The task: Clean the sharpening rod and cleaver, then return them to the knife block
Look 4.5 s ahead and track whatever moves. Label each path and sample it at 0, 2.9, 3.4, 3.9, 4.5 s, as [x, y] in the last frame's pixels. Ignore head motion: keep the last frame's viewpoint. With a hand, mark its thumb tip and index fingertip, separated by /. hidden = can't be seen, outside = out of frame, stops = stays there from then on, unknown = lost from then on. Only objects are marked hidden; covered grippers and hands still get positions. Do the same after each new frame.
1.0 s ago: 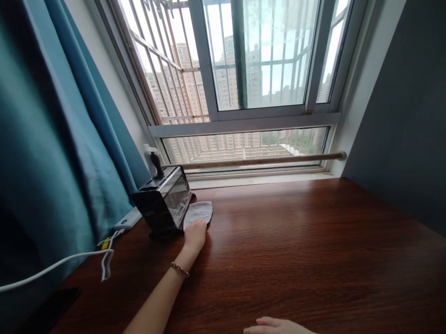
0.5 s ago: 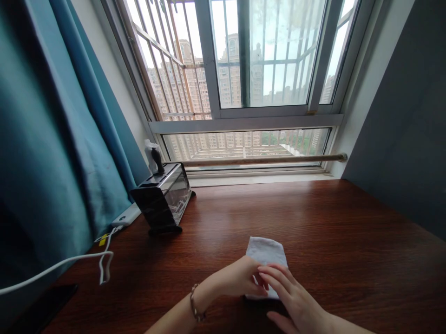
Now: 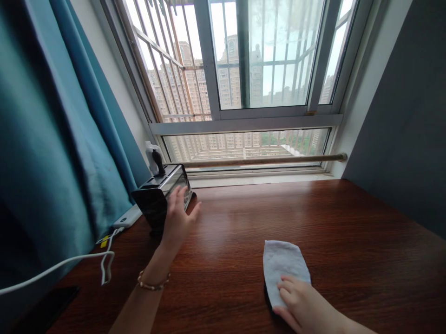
grey and black cleaning cloth: hidden [328, 274] [328, 274] [328, 274] [299, 270]
black knife block: [160, 199] [259, 204] [277, 196] stops
black-handled sharpening rod: [159, 163] [256, 161] [276, 157] stops

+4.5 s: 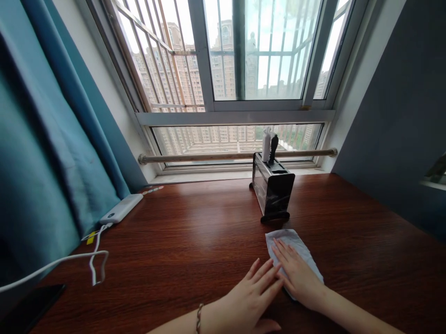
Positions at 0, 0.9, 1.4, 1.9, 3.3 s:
grey and black cleaning cloth: [293, 258] [293, 256] [308, 227] [300, 181] [338, 174]
left hand: outside/[287, 280] [274, 315]/[285, 273] [268, 221]/[262, 207] unknown
right hand: [280, 271]/[272, 248] [286, 281]/[272, 251] [307, 221]/[302, 223] [302, 171]/[300, 171] [349, 173]/[340, 162]

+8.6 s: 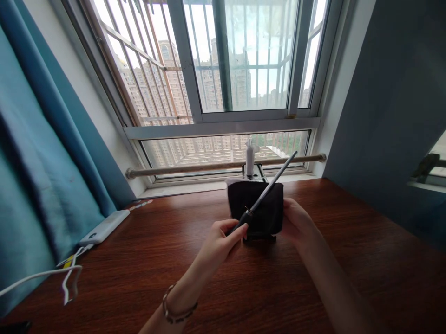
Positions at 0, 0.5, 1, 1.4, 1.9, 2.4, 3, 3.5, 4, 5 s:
grey and black cleaning cloth: hidden [255, 206] [258, 210] [257, 208] [275, 196] [313, 182] [314, 181] [314, 178] [304, 176] [257, 206]
black-handled sharpening rod: [259, 199] [259, 199] [253, 208] [257, 201] [265, 207] [272, 220] [268, 217] [266, 219] [258, 218] [258, 202]
left hand: [248, 225]/[244, 239] [248, 229]/[245, 239] [241, 226]/[247, 240] [247, 229]/[244, 240] [249, 235]/[246, 241] [255, 240]/[260, 263] [248, 243]/[244, 249] [244, 234]/[251, 260] [243, 234]/[244, 251] [235, 229]/[232, 228]

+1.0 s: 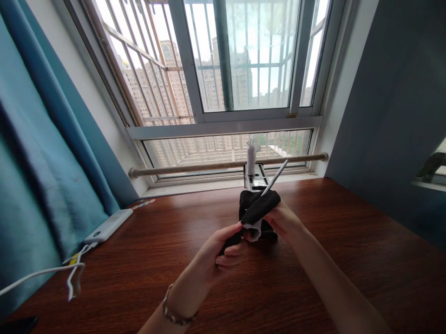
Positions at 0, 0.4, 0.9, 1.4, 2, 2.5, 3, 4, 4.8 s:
grey and black cleaning cloth: [259, 210] [258, 208] [276, 196] [315, 182] [316, 181] [316, 177] [306, 176] [258, 206] [266, 209]
black-handled sharpening rod: [254, 208] [258, 200] [266, 207] [273, 220] [269, 217] [267, 218] [259, 218] [259, 202] [264, 203]
left hand: [242, 226]/[248, 240] [248, 229]/[245, 239] [250, 235]/[247, 240] [256, 240]/[261, 263] [249, 243]/[245, 249] [245, 234]/[252, 260] [244, 233]/[245, 251] [236, 229]/[233, 228] [252, 232]/[250, 235]
right hand: [254, 211]/[254, 204] [253, 210]/[253, 201] [280, 194]/[285, 185] [317, 180]/[321, 176] [317, 177]/[319, 172] [323, 171]/[325, 168] [312, 171]/[316, 169] [252, 212]/[251, 200] [260, 211]/[258, 201]

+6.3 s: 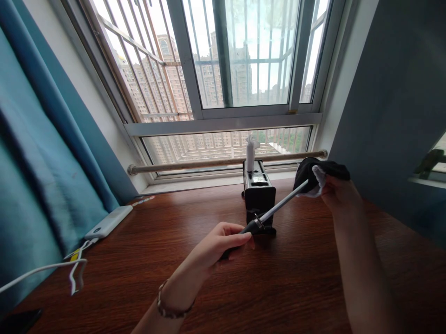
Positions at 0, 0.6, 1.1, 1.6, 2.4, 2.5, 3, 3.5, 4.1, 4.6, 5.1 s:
grey and black cleaning cloth: [319, 175] [313, 176] [265, 198] [254, 205] [259, 206] [259, 206] [285, 183] [305, 176] [306, 175] [297, 176] [257, 210]
black-handled sharpening rod: [268, 214] [256, 212] [256, 206] [255, 201] [254, 205] [254, 205] [264, 204] [257, 213] [252, 211] [246, 208] [255, 202]
left hand: [251, 235]/[253, 248] [235, 235]/[232, 240] [242, 224]/[245, 238] [244, 230]/[242, 237] [245, 221]/[250, 233] [246, 221]/[251, 232] [246, 230]/[245, 229] [241, 235]/[242, 242] [235, 230]/[234, 237] [226, 226]/[226, 219] [237, 226]/[237, 226]
right hand: [318, 171]/[323, 165] [311, 173]/[316, 166] [265, 194]/[263, 187] [251, 207]/[251, 203] [254, 206]/[254, 200] [256, 205]/[255, 198] [289, 184]/[292, 176] [306, 177]/[311, 169] [306, 177]/[311, 168] [294, 177]/[298, 170] [252, 209]/[253, 201]

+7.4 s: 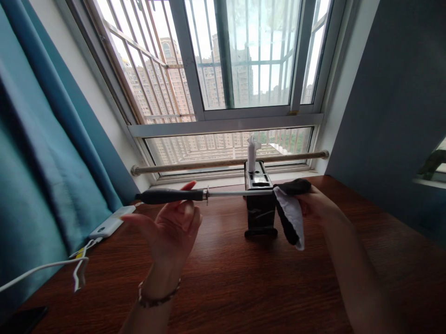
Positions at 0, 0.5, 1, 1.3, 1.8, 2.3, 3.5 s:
grey and black cleaning cloth: hidden [238, 278] [238, 284] [238, 287] [237, 289] hidden [236, 289]
black-handled sharpening rod: [210, 194] [175, 221] [144, 208] [185, 158] [237, 139] [244, 136] [260, 154]
left hand: [139, 207]/[192, 187] [156, 193]/[155, 189] [104, 198]/[105, 208] [149, 140]/[158, 153] [234, 114]/[227, 122] [246, 108]/[237, 115] [266, 163]/[264, 139]

